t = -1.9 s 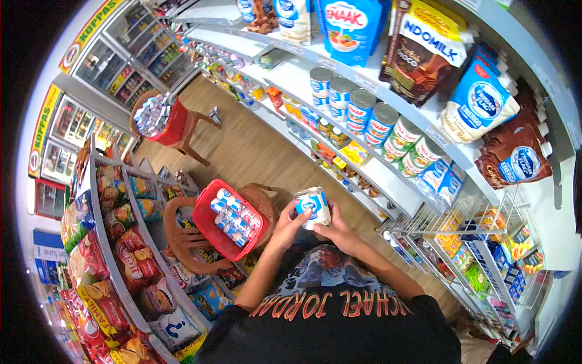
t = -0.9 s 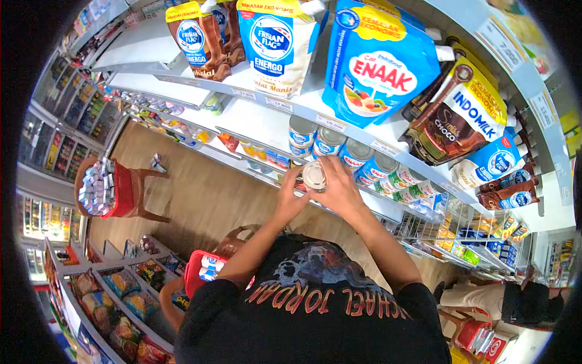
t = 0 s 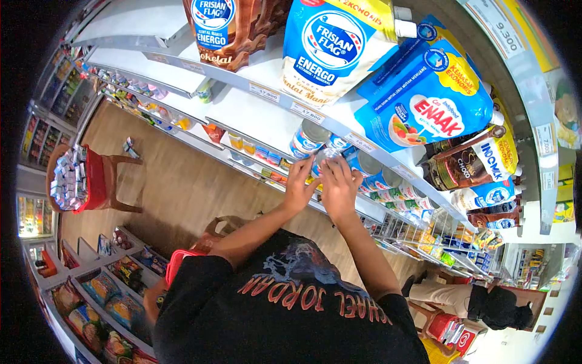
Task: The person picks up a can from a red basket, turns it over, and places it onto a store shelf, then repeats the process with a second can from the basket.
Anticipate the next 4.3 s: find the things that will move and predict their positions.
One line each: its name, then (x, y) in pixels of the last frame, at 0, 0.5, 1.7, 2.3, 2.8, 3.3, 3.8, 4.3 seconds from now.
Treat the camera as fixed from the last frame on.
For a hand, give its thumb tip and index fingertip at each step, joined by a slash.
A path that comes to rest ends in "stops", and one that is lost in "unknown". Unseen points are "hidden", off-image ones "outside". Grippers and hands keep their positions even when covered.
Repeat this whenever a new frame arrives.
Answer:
blue and white milk can: (325, 162) (330, 157) (333, 151) (332, 151) (333, 151) (340, 154) (345, 157) (345, 157)
left hand: (320, 177)/(312, 153) (316, 191)/(316, 166) (329, 192)/(327, 164) (331, 193)/(328, 163) (318, 194)/(321, 170) (306, 156)/(301, 128) (304, 178)/(299, 151) (361, 183)/(362, 147)
right hand: (324, 177)/(324, 162) (327, 170)/(327, 164) (321, 164)/(327, 150) (324, 156)/(327, 146) (326, 166)/(325, 154) (325, 183)/(333, 165) (336, 199)/(351, 190) (343, 186)/(361, 182)

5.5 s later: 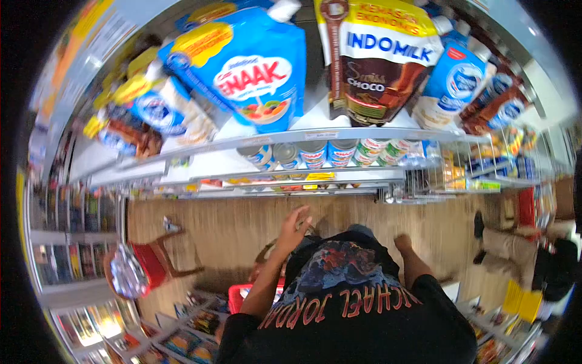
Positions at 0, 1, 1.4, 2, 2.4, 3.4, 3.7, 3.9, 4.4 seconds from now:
blue and white milk can: hidden hidden hidden (253, 312) (256, 301) (265, 353) (268, 360) (268, 358) (294, 322)
left hand: (310, 219)/(303, 205) (356, 312)/(355, 313) (342, 325)/(346, 322) (285, 327)/(287, 321) (253, 311)/(258, 305) outside/(273, 352) outside/(265, 354) outside/(262, 351) (282, 333)/(281, 318)
right hand: (393, 238)/(394, 239) (384, 231)/(387, 233) (338, 243)/(340, 239) (256, 310)/(245, 312) (251, 307)/(242, 315) (263, 357)/(259, 351) outside/(258, 360) outside/(258, 359) (303, 337)/(290, 315)

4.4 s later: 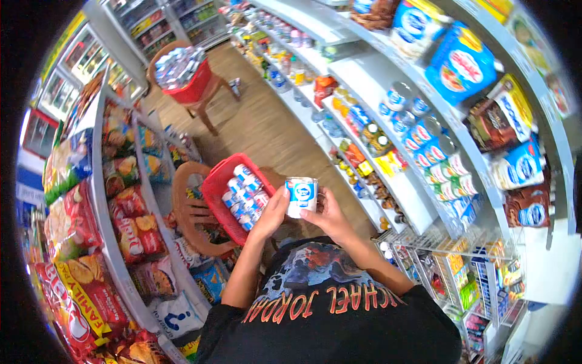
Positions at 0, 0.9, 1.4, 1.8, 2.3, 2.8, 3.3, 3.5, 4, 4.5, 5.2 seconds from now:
blue and white milk can: (301, 197) (403, 140) (409, 111) stops
left hand: (290, 188)/(296, 183) (398, 154)/(398, 126) (401, 124)/(399, 105) (400, 123)/(401, 104) (398, 125)/(399, 108) (393, 127)/(399, 109) (373, 132)/(378, 126) (348, 154)/(350, 153) (296, 242)/(296, 245) (291, 287)/(288, 284) (245, 241)/(250, 243)
right hand: (302, 208)/(311, 186) (406, 147)/(418, 122) (406, 108)/(420, 92) (407, 109)/(417, 101) (409, 105)/(417, 103) (408, 109)/(417, 106) (391, 134)/(394, 125) (389, 193)/(389, 192) (386, 261)/(387, 264) (371, 233)/(374, 238) (269, 193)/(263, 189)

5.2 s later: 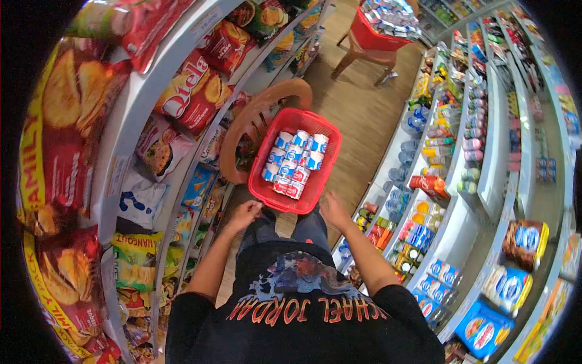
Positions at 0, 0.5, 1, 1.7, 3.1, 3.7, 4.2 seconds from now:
blue and white milk can: (314, 160) (313, 156) (307, 159) (284, 178) (341, 259) (399, 323) (419, 309)
left hand: (261, 203)/(261, 206) (314, 170)/(301, 161) (313, 166)/(302, 154) (256, 160)/(272, 152) (345, 215)/(363, 223) (415, 310)/(412, 300) (420, 308)/(429, 292)
right hand: (323, 201)/(324, 192) (316, 156)/(308, 151) (313, 162)/(303, 155) (285, 190)/(279, 171) (329, 274)/(349, 243) (390, 325)/(400, 310) (409, 311)/(417, 302)

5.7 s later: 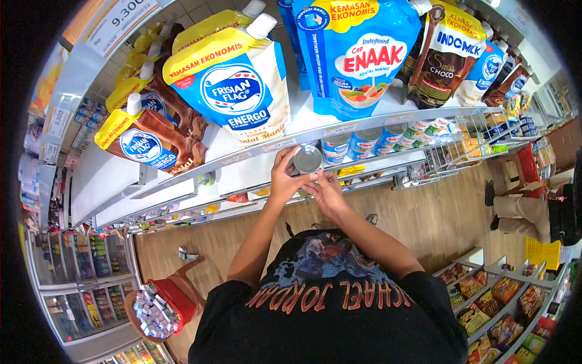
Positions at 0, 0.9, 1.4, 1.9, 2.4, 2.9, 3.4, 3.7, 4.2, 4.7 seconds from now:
left hand: (314, 174)/(301, 145) (315, 164)/(298, 141) (317, 167)/(298, 142) (287, 132)/(302, 130) (321, 153)/(310, 135) (340, 157)/(320, 127) (342, 159)/(324, 128) (340, 160)/(322, 129) (342, 162)/(323, 130) (347, 168)/(340, 145)
right hand: (319, 168)/(319, 172) (320, 158)/(322, 167) (323, 162)/(323, 169) (308, 178)/(322, 166) (333, 173)/(351, 157) (333, 171)/(350, 157) (334, 171)/(350, 160) (355, 162)/(377, 154) (353, 154)/(378, 149) (354, 157)/(379, 150)

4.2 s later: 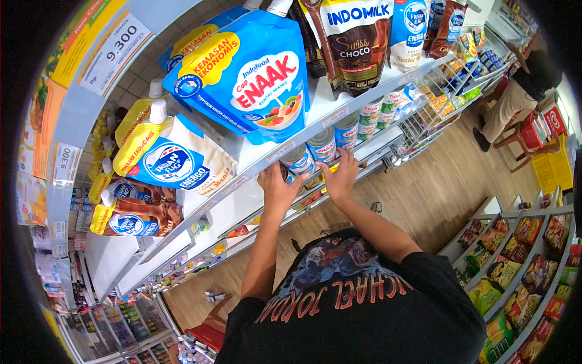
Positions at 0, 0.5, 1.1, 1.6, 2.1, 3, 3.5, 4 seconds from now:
left hand: (307, 174)/(279, 151) (310, 179)/(293, 162) (337, 142)/(319, 122) (338, 149)/(318, 120) (336, 147)/(317, 133) (358, 131)/(336, 114) (360, 129)/(337, 116) (372, 118)/(346, 103)
right hand: (318, 161)/(341, 146) (321, 163)/(341, 148) (322, 163)/(342, 148) (321, 162)/(342, 147) (321, 161)/(342, 147) (344, 150)/(363, 132) (342, 147)/(359, 133) (371, 138)/(385, 122)

